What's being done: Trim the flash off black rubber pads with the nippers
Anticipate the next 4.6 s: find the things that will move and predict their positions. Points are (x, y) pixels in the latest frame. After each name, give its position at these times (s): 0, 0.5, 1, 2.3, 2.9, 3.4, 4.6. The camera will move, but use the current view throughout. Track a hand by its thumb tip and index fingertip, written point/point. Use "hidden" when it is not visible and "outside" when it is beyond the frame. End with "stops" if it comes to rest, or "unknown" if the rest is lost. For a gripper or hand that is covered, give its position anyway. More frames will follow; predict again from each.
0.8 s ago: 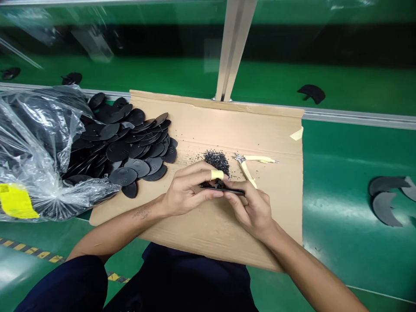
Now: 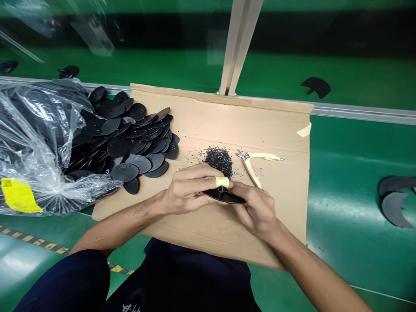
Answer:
yellow-handled nippers: (251, 161) (251, 161) hidden (245, 172) (239, 178) (244, 173) (242, 180)
black oval rubber pad: (221, 195) (219, 196) (222, 198) (205, 171) (206, 173) (206, 174) (212, 180)
black curved rubber pad stack: (229, 197) (227, 198) (231, 199) (213, 172) (214, 175) (214, 175) (218, 183)
left hand: (225, 194)/(237, 183) (227, 201)/(229, 186) (231, 208)/(236, 187) (215, 174)/(218, 164) (217, 180)/(220, 171) (217, 178)/(220, 164) (211, 181)/(219, 173)
right hand: (235, 191)/(225, 192) (234, 191)/(223, 193) (233, 192)/(224, 193) (247, 176)/(236, 160) (237, 183)/(234, 164) (241, 177)/(240, 162) (238, 184)/(239, 161)

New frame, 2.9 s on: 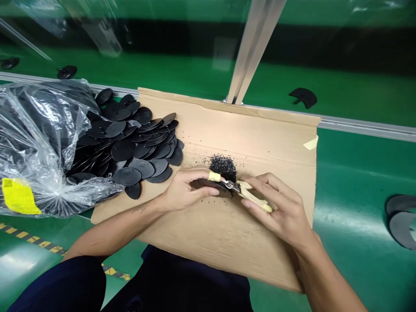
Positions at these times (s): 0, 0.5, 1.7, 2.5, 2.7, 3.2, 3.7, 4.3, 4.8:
yellow-handled nippers: (244, 192) (250, 187) (248, 195) (246, 199) (247, 199) (250, 193) (267, 175) (262, 175) (261, 177)
black oval rubber pad: (211, 185) (211, 186) (216, 193) (218, 201) (218, 201) (219, 195) (210, 161) (207, 83) (195, 78)
black curved rubber pad stack: (219, 188) (219, 188) (222, 195) (224, 203) (224, 204) (226, 198) (215, 161) (209, 84) (200, 80)
left hand: (222, 193)/(224, 183) (222, 190)/(225, 176) (215, 192)/(224, 185) (219, 200)/(223, 190) (220, 202)/(224, 194) (222, 203)/(227, 189) (193, 142)/(207, 151) (215, 83)/(211, 76) (235, 82)/(231, 83)
right hand: (242, 196)/(240, 177) (246, 190)/(246, 175) (243, 197)/(245, 175) (245, 197)/(242, 181) (246, 197)/(242, 182) (249, 193)/(248, 181) (261, 177)/(260, 163) (265, 177)/(262, 167) (253, 178)/(261, 168)

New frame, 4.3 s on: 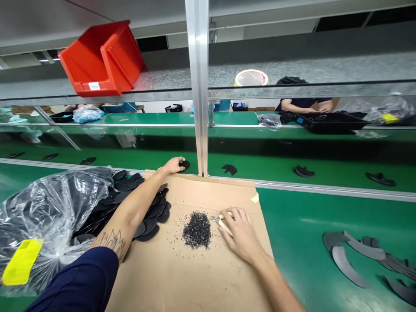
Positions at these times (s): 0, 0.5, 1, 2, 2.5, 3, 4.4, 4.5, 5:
black oval rubber pad: (184, 165) (177, 163) (170, 161) stops
black curved rubber pad stack: (186, 165) (180, 163) (175, 161) stops
black curved rubber pad stack: (229, 169) (229, 169) (229, 174) (197, 187) (211, 226) (207, 239) (199, 231) (200, 233) (197, 239)
left hand: (188, 165)/(186, 161) (197, 166)/(196, 166) (235, 175)/(233, 169) (179, 191)/(185, 191) (199, 226)/(204, 222) (200, 234)/(201, 226) (194, 224)/(194, 219) (194, 226)/(196, 217) (193, 232)/(197, 221)
right hand: (223, 222)/(220, 216) (217, 226)/(221, 217) (227, 215)/(229, 202) unknown

